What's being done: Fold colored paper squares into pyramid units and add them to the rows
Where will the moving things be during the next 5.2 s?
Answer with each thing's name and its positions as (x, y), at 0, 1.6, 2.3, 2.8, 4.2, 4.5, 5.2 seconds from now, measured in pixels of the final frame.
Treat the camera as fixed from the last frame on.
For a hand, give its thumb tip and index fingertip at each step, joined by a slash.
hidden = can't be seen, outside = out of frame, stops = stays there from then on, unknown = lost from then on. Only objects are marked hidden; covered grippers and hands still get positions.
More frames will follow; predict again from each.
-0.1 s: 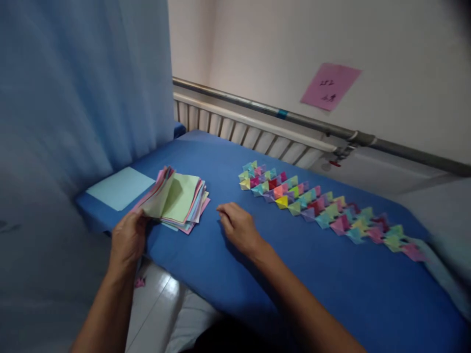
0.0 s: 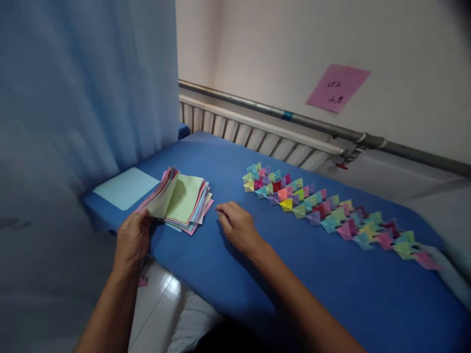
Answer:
light green paper square: (185, 198) (266, 215) (296, 231) (354, 300) (359, 313) (354, 311) (365, 316)
light blue paper square: hidden (262, 237) (271, 254) (243, 234) (239, 231) stops
stack of colored paper sheets: (162, 195) hidden (179, 194) stops
right hand: (222, 212)/(215, 212) (279, 217)/(281, 225) (313, 240)/(307, 249) (380, 299)/(377, 314) (391, 350)/outside (389, 343)/outside (380, 340)/outside

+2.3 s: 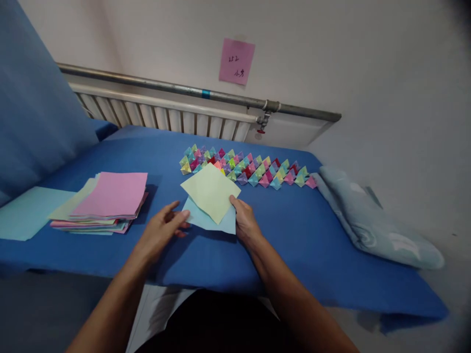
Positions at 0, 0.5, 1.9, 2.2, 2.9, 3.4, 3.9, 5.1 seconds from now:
light green paper square: (210, 191) (253, 223) (266, 231) (263, 232) (268, 232) (263, 234) (268, 237) (268, 240)
light blue paper square: (206, 219) (177, 212) (172, 211) stops
left hand: (188, 211)/(182, 203) (180, 209)/(176, 187) (248, 240)/(246, 239) (245, 233)/(237, 239) (254, 240)/(265, 234) (238, 254)/(251, 245) (250, 247)/(251, 243) (265, 258)/(270, 256)
right hand: (228, 194)/(227, 202) (270, 216)/(273, 227) (284, 245)/(284, 253) (283, 241)/(285, 250) (280, 242)/(285, 249) (282, 244)/(273, 238) (279, 236)/(272, 228) (290, 261)/(281, 254)

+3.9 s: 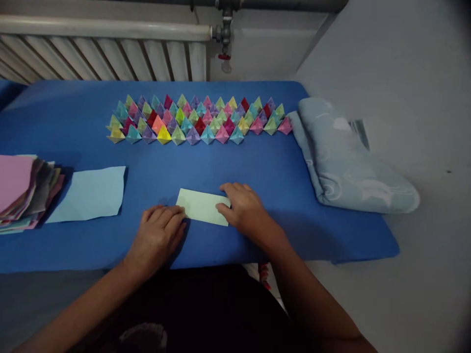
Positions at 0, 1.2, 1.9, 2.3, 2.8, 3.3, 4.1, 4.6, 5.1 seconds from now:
left hand: (182, 221)/(187, 216) (200, 230)/(206, 227) (201, 219)/(198, 222) (201, 218)/(198, 223) (201, 216)/(196, 221) (203, 215)/(194, 221) (183, 233)/(201, 222) (196, 232)/(197, 223) (204, 229)/(197, 227)
right hand: (223, 202)/(219, 193) (231, 228)/(221, 222) (228, 215)/(227, 220) (230, 216)/(230, 222) (229, 215)/(230, 223) (230, 215)/(230, 223) (231, 217)/(229, 216) (226, 224)/(221, 220) (222, 230)/(217, 222)

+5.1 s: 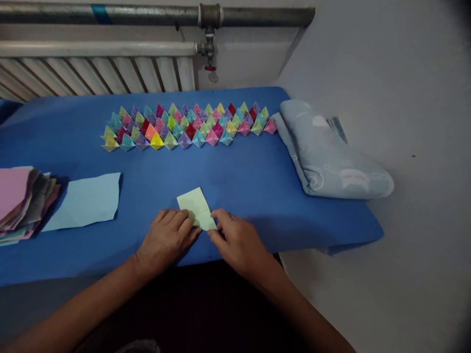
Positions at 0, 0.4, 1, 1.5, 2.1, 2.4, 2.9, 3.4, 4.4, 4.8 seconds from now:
light green paper square: (196, 208) (197, 210) (199, 222) (206, 224) (210, 220) (210, 219) (209, 218) (206, 211) stops
left hand: (198, 226)/(191, 225) (199, 229)/(192, 224) (186, 229)/(186, 237) (197, 222)/(203, 222) (200, 236)/(205, 227) (199, 233)/(207, 228) (201, 231)/(204, 226) (200, 226)/(201, 225) (201, 222)/(198, 224) (201, 221)/(198, 225)
right hand: (216, 226)/(211, 218) (214, 222)/(211, 216) (203, 222)/(196, 199) (207, 210)/(198, 199) (226, 219)/(222, 216) (234, 219)/(228, 219) (229, 224)/(222, 223) (230, 219)/(228, 223) stops

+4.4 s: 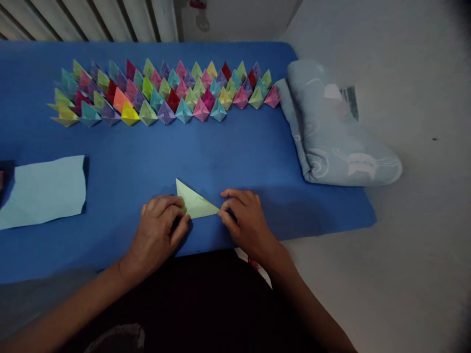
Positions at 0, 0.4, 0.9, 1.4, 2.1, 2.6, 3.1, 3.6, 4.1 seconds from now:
light green paper square: (194, 202) (193, 202) (193, 204) (193, 202) (193, 205) (189, 205) (194, 217) (194, 221) (202, 226)
left hand: (188, 215)/(185, 217) (188, 214)/(184, 218) (179, 214)/(183, 207) (177, 228)/(200, 213) (167, 232)/(188, 216) (172, 214)/(170, 198) (187, 217)/(185, 217) (182, 218)/(183, 214) (184, 222)/(195, 209)
right hand: (221, 209)/(221, 213) (223, 207)/(222, 214) (225, 208)/(220, 211) (224, 208)/(218, 211) (216, 213)/(215, 213) (213, 215)/(213, 221) (206, 215)/(202, 204) (207, 213)/(203, 210) (206, 214)/(200, 197)

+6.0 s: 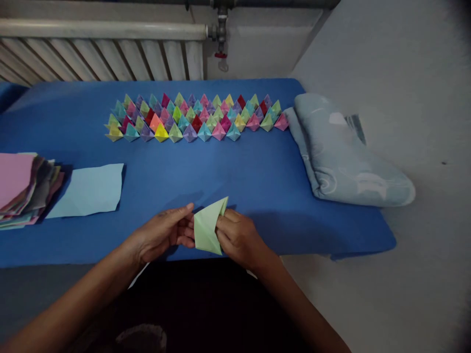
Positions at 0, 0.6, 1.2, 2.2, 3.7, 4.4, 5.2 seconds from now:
left hand: (200, 204)/(200, 223) (207, 212)/(205, 225) (205, 212)/(199, 225) (208, 217)/(205, 225) (204, 221)/(189, 231) (199, 226)/(212, 220) (204, 232)/(208, 222)
right hand: (217, 225)/(211, 234) (213, 231)/(204, 234) (212, 234)/(205, 237) (208, 220)/(210, 230) (221, 210)/(216, 213) (223, 215)/(218, 216) (230, 214)/(225, 215)

